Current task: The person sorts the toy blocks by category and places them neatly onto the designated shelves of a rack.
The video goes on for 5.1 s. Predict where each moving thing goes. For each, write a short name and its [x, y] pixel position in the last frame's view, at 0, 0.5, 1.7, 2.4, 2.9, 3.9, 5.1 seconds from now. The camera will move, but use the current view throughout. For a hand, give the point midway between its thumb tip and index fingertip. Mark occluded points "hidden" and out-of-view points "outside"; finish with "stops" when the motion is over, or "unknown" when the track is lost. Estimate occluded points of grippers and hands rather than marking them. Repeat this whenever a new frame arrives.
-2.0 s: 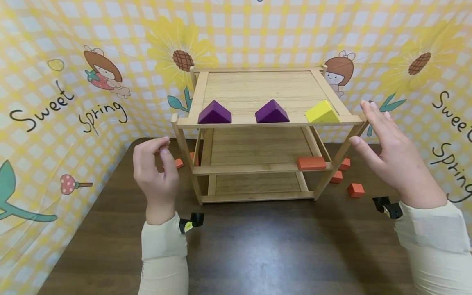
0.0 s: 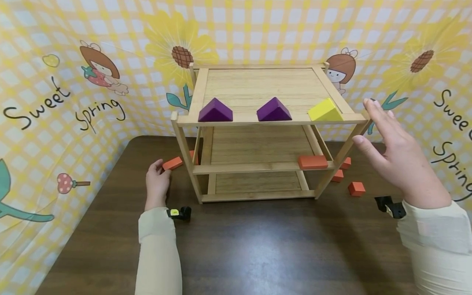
orange rectangular block: [173, 164] [175, 164] [174, 164] [173, 166] [172, 163] [166, 153] [153, 147]
left hand: [158, 164] [163, 166] [163, 165] [163, 166] [161, 165] [153, 156] [137, 150]

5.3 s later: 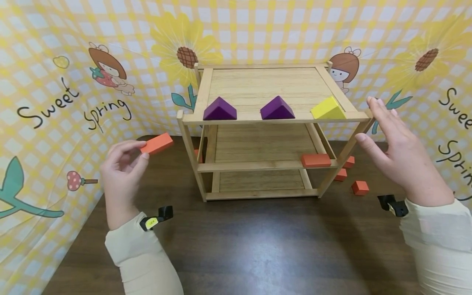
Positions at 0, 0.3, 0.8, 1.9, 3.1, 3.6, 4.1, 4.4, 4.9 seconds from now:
orange rectangular block: [157, 144] [158, 145] [168, 148] [216, 151] [239, 149] [249, 149] [259, 151] [267, 154] [274, 159]
left hand: [141, 149] [139, 149] [149, 153] [197, 156] [220, 150] [230, 149] [241, 151] [249, 154] [257, 159]

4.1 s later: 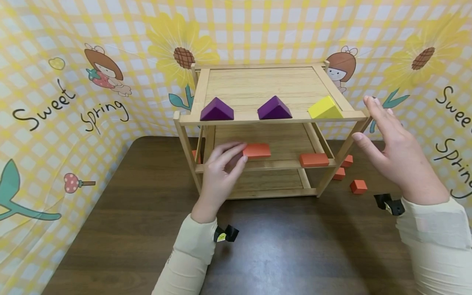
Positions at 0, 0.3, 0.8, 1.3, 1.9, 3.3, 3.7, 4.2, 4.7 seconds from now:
orange rectangular block: [257, 151] [265, 154] [271, 159] stops
left hand: [239, 152] [246, 154] [255, 159] [257, 160] [257, 162] [253, 161] [243, 156] [204, 148] [165, 140]

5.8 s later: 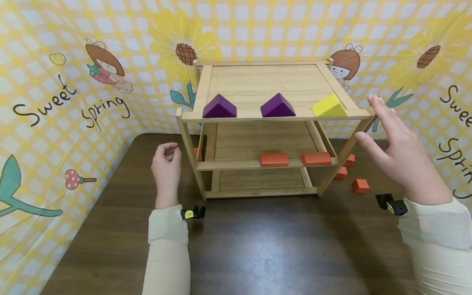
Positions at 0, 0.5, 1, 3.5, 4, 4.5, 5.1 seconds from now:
orange rectangular block: [197, 152] [197, 152] [197, 152] hidden [201, 155] [199, 163] [199, 163]
left hand: [171, 147] [176, 158] [179, 163] unknown

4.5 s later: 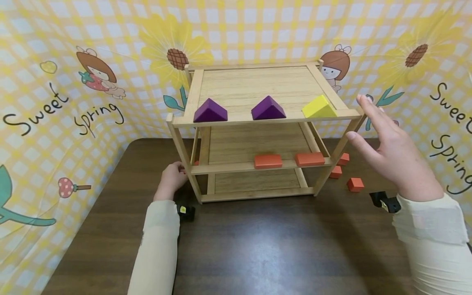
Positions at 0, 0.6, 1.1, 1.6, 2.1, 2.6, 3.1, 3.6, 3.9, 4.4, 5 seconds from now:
orange rectangular block: [192, 166] [192, 167] [189, 172] [186, 173] [182, 169] [179, 165] [174, 162] [172, 160] [170, 160] [165, 161] [162, 164]
left hand: [180, 170] [184, 169] [182, 173] [181, 173] [176, 169] [172, 166] [166, 162] [162, 162] [160, 162] [155, 163] [152, 165]

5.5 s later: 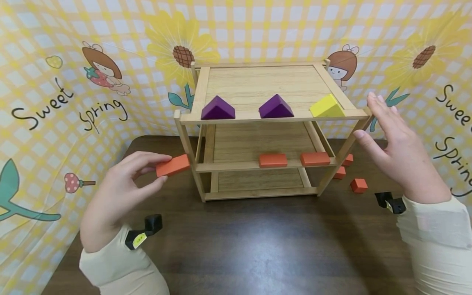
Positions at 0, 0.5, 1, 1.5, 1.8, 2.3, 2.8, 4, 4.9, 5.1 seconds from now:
orange rectangular block: [173, 166] [189, 166] [198, 163] [210, 161] [218, 160] [226, 159] [229, 160] stops
left hand: [163, 168] [177, 169] [186, 166] [198, 163] [205, 161] [214, 160] [216, 161] [216, 163] [215, 159] [210, 155]

